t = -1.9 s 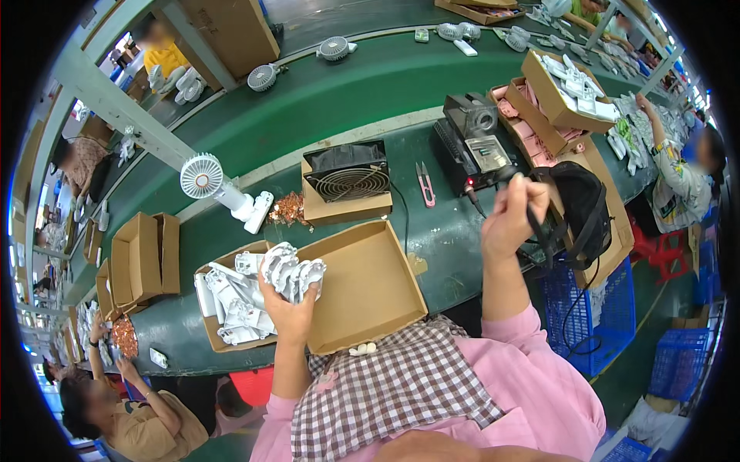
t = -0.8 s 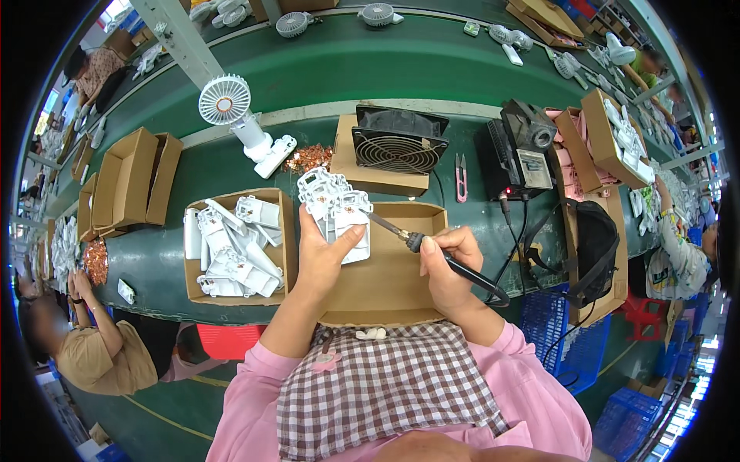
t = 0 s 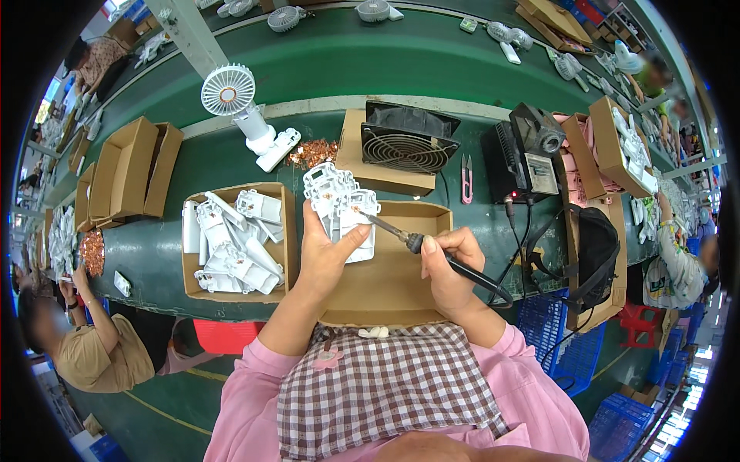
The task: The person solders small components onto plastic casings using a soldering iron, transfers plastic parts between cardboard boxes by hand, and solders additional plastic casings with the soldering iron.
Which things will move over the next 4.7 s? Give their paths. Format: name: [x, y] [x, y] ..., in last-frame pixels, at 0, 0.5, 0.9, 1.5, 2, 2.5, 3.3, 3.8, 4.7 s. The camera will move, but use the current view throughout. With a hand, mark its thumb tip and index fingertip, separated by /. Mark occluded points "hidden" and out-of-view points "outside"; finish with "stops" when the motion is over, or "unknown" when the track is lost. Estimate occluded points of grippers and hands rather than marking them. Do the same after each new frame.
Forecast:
black soldering iron: [421, 245] [420, 245] [423, 245] [419, 245] [435, 251] [414, 251] stops
left hand: [365, 225]/[337, 194] [366, 226]/[338, 195] [367, 226]/[340, 195] [369, 229]/[342, 197] [370, 230]/[342, 195] [343, 228]/[329, 192] [349, 230]/[339, 197] [351, 231]/[340, 200] [353, 219]/[352, 205]
right hand: [427, 241]/[437, 247] [424, 244]/[435, 246] [428, 245]/[438, 245] [423, 245]/[433, 245] [439, 250]/[448, 249] [415, 250]/[425, 252] stops

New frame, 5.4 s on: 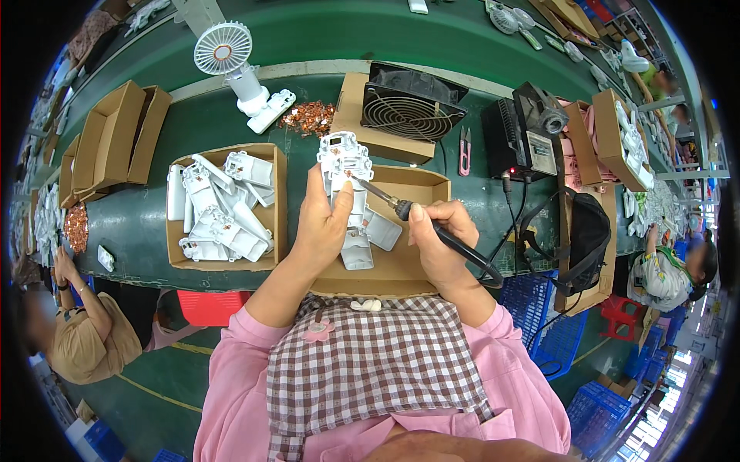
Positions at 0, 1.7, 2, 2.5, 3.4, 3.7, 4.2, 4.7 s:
stack of white plastic casings: [345, 174] [358, 186] [357, 185] hidden hidden [361, 188] [349, 185] [349, 186]

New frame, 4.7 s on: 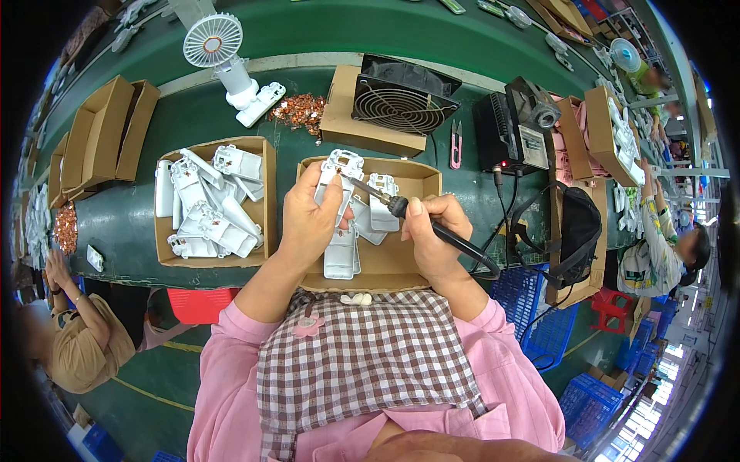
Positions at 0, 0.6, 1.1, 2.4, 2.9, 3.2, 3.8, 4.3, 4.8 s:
black soldering iron: [405, 210] [407, 208] [406, 207] [420, 204] [415, 205] [414, 205] [413, 205] [415, 204] [419, 204]
stack of white plastic casings: [339, 179] [342, 181] [346, 181] [353, 219] stops
stack of white plastic casings: hidden hidden hidden [173, 241] [192, 239] [192, 239] [212, 227] [201, 229] [202, 226]
left hand: [340, 178]/[347, 169] [343, 183]/[350, 174] [346, 183]/[353, 175] [176, 237]/[156, 235] [194, 236]/[182, 237] [195, 235]/[178, 216] [221, 228]/[190, 231] [187, 241]/[185, 220] [191, 242]/[185, 217]
right hand: [409, 205]/[415, 212] [414, 203]/[419, 210] [412, 203]/[418, 210] [430, 195]/[435, 206] stops

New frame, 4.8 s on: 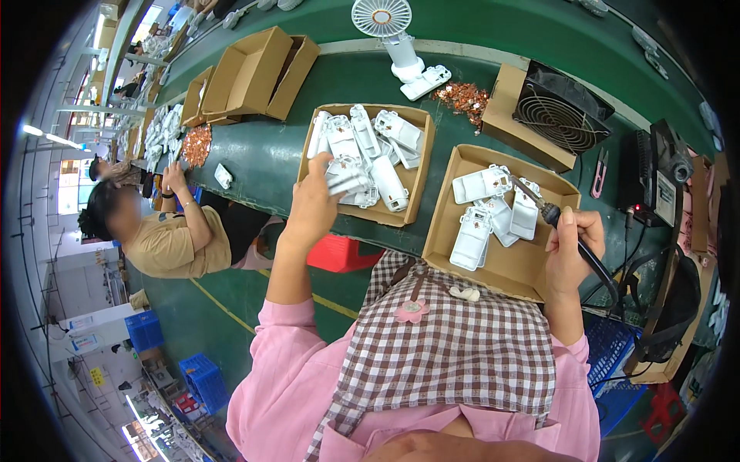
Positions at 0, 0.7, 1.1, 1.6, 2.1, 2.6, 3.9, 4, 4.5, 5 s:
black soldering iron: [556, 219] [561, 221] [560, 222] [575, 232] [555, 220] [553, 220] [557, 221] [565, 228] [553, 224] [547, 221]
stack of white plastic casings: [347, 177] [341, 136] [331, 141] [487, 159] [495, 166] [495, 166] [497, 171] [497, 170] [489, 161] [491, 164]
left hand: [331, 188]/[332, 165] [355, 153]/[322, 131] [344, 156]/[319, 140] [494, 175]/[492, 150] [504, 184]/[496, 156] [502, 185]/[495, 154] [507, 191]/[499, 160] [508, 191]/[499, 160] [491, 175]/[489, 154] [493, 176]/[492, 160]

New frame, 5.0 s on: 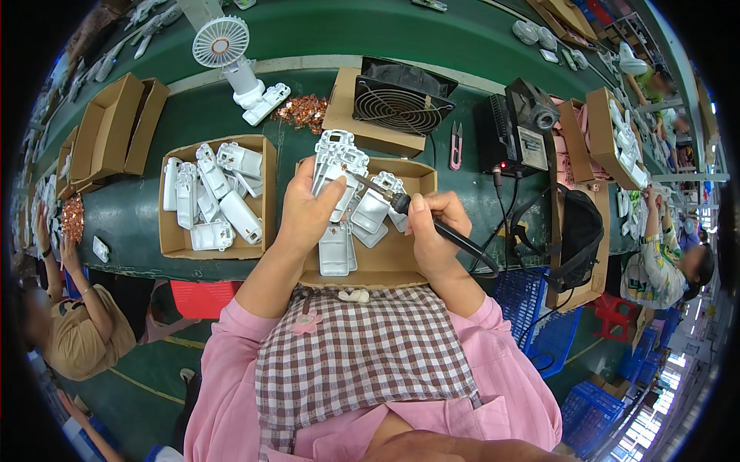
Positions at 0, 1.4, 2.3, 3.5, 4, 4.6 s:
black soldering iron: [407, 207] [423, 208] [406, 208] [429, 198] [406, 205] [404, 203]
right hand: [412, 201]/[418, 210] [435, 201]/[437, 210] [412, 202]/[419, 211] [440, 190]/[441, 203] [413, 197]/[420, 208] [410, 198]/[416, 205]

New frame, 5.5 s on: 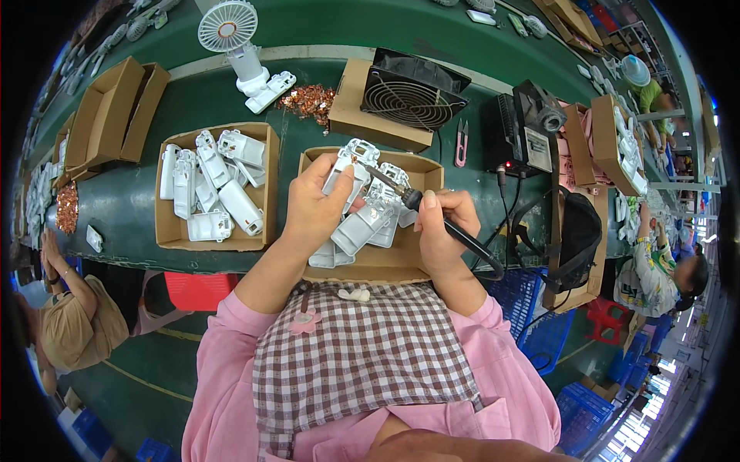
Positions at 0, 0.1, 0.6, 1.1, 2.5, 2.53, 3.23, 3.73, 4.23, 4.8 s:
black soldering iron: [417, 203] [416, 202] [413, 202] [418, 202] [436, 193] stops
stack of white plastic casings: [351, 169] [351, 169] [350, 169] [354, 172] [360, 204] stops
stack of white plastic casings: hidden hidden hidden hidden [207, 193] [199, 195] [195, 183] [197, 179] [205, 220] [177, 178]
left hand: [352, 170]/[359, 168] [352, 170]/[359, 169] [352, 170]/[357, 169] [355, 173]/[359, 170] [231, 189]/[217, 176] [207, 186]/[193, 175] [197, 186]/[180, 176] [197, 185]/[181, 164] [189, 227]/[190, 201] [177, 202]/[170, 188]
right hand: [423, 197]/[430, 206] [422, 196]/[428, 205] [420, 196]/[426, 204] [428, 195]/[433, 205] [448, 185]/[451, 197] [446, 185]/[450, 197] [441, 185]/[442, 196] stops

